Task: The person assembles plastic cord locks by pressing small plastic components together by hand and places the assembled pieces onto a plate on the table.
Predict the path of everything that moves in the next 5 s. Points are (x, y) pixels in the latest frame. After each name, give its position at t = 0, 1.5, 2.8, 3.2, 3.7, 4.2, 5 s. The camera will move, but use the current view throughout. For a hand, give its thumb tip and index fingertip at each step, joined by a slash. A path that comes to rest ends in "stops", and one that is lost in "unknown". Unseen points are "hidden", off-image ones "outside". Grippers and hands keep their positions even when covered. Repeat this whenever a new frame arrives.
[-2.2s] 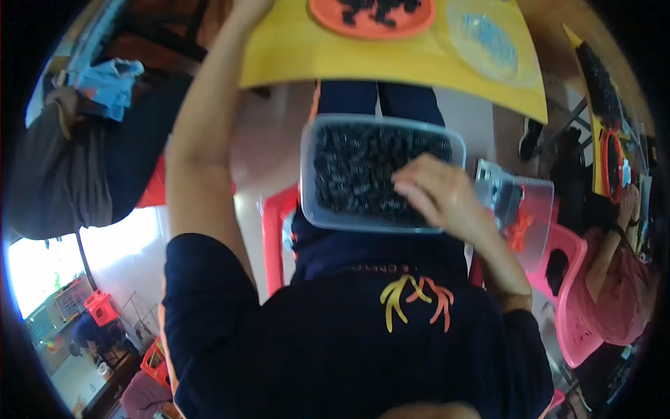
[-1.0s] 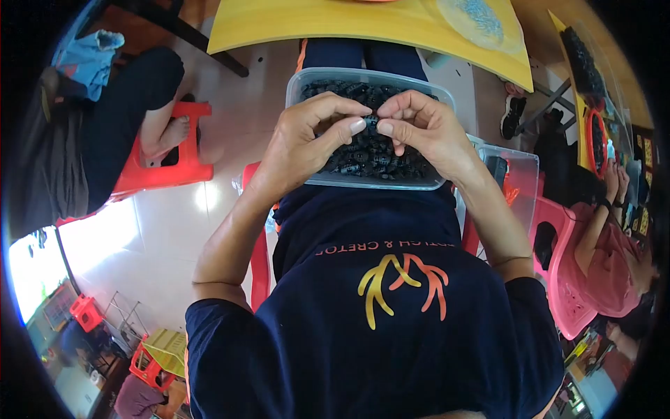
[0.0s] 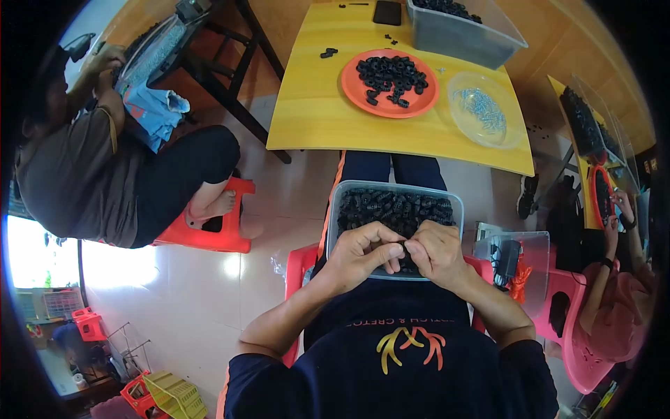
black plastic cord lock: (404, 246) hidden (330, 71) stops
black plastic cord lock: hidden hidden (392, 230) (368, 223) (396, 215) (407, 219) (405, 225)
left hand: (396, 249)/(400, 245) (321, 78)/(317, 67) (386, 230)/(393, 222) (360, 224)/(365, 218) (390, 215)/(399, 208) (398, 217)/(413, 212) (395, 226)/(404, 220)
right hand: (404, 244)/(417, 246) (378, 234)/(378, 225) (394, 241)/(400, 234) (422, 236)/(426, 237) (418, 220)/(412, 226) (417, 207)/(419, 204) (414, 226)/(419, 233)

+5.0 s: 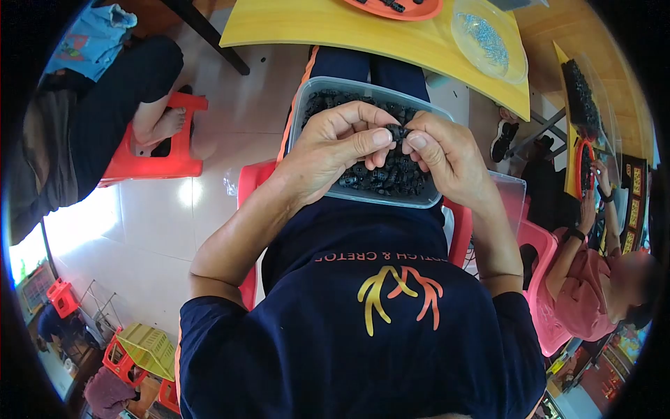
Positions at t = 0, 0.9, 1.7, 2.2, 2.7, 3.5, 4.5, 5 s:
black plastic cord lock: (396, 133) (389, 149) (411, 147) (417, 144) (436, 156) (416, 139) (412, 127) outside
left hand: (384, 132)/(394, 126) (385, 151)/(389, 141) (395, 150)/(401, 137) (403, 156)/(410, 135) (414, 164)/(427, 142) (408, 156)/(403, 137) (390, 125)/(394, 119) outside
right hand: (410, 135)/(412, 146) (397, 154)/(410, 160) (429, 139)/(386, 128) (441, 137)/(396, 140) (431, 157)/(422, 160) (413, 140)/(421, 143) (429, 133)/(414, 150) (415, 151)/(409, 148)

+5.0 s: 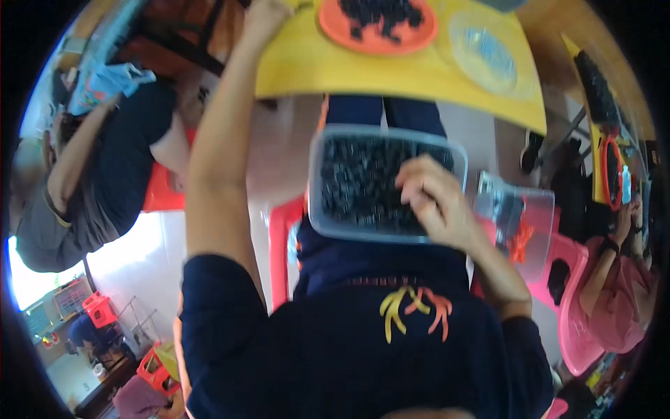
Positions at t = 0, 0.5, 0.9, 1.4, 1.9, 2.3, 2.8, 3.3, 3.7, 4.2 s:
black plastic cord lock: (296, 9) hidden hidden hidden outside stops
black plastic cord lock: hidden hidden (351, 174) (375, 176) (382, 190) (353, 180) (389, 189) (390, 194) (390, 198) (390, 208)

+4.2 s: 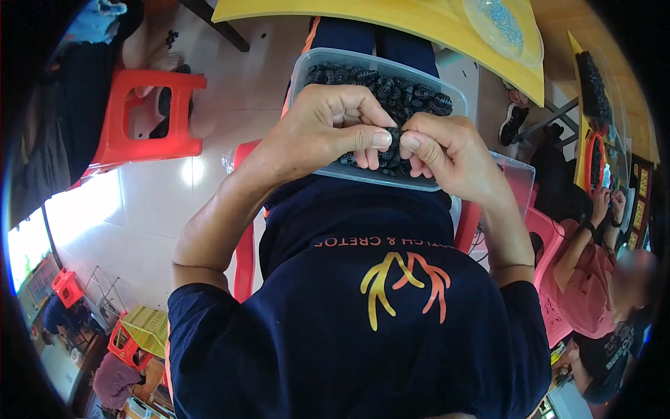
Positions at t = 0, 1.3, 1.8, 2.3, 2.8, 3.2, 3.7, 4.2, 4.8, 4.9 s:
black plastic cord lock: (393, 137) (402, 119) (426, 140) (434, 142) (416, 128) (407, 132) hidden hidden hidden hidden
left hand: (387, 137)/(390, 129) (399, 131)/(405, 114) (414, 150)/(433, 126) (426, 156)/(446, 132) (413, 137)/(414, 121) (395, 137)/(401, 122) outside outside (366, 113)/(376, 105) (374, 102)/(381, 94)
right hand: (403, 136)/(410, 153) (422, 119)/(409, 142) (447, 138)/(404, 128) (457, 149)/(408, 118) (419, 135)/(435, 138) (413, 139)/(422, 140) (413, 120)/(413, 113) (358, 127)/(353, 117) (391, 109)/(382, 94) (396, 106)/(390, 95)

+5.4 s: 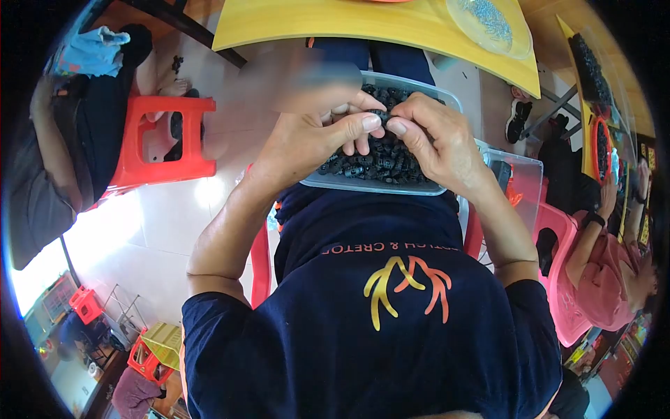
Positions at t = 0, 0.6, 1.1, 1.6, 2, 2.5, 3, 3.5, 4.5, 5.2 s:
black plastic cord lock: (382, 118) (395, 109) (397, 113) (395, 111) (400, 123) (402, 129) (402, 114) (408, 120) (428, 134) (399, 120)
left hand: (373, 119)/(378, 111) (386, 107)/(398, 100) (381, 112)/(396, 104) (379, 111)/(393, 102) (389, 125)/(399, 116) (396, 134)/(399, 124) (394, 118)/(400, 111) (401, 134)/(410, 109) (414, 144)/(424, 117) (391, 133)/(393, 119)
right hand: (393, 127)/(396, 118) (423, 118)/(415, 116) (418, 113)/(413, 109) (423, 115)/(416, 116) (416, 123)/(414, 125) (410, 133)/(420, 129) (415, 110)/(405, 126) (439, 108)/(393, 119) (448, 126)/(394, 119) (406, 120)/(417, 124)

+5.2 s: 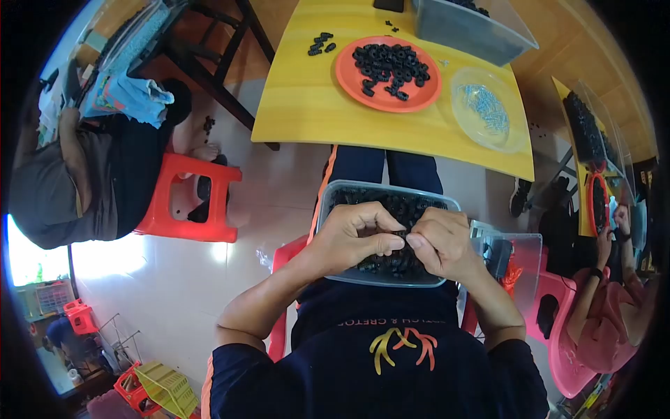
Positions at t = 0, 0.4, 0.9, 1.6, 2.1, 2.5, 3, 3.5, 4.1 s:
black plastic cord lock: (404, 236) (306, 73) hidden hidden hidden hidden hidden hidden hidden
left hand: (397, 246)/(399, 234) (301, 74)/(297, 71) (307, 54)/(302, 50) (330, 204)/(332, 192) (383, 235)/(389, 220) (382, 229)/(383, 213) (388, 235)/(393, 213) (381, 229)/(383, 219) (386, 241)/(390, 231)
right hand: (409, 235)/(418, 237) (399, 236)/(409, 231) (405, 233)/(405, 225) (377, 236)/(362, 223) (406, 223)/(395, 213) (400, 224)/(392, 214) (403, 221)/(399, 210) (407, 223)/(395, 216) (395, 242)/(400, 236)

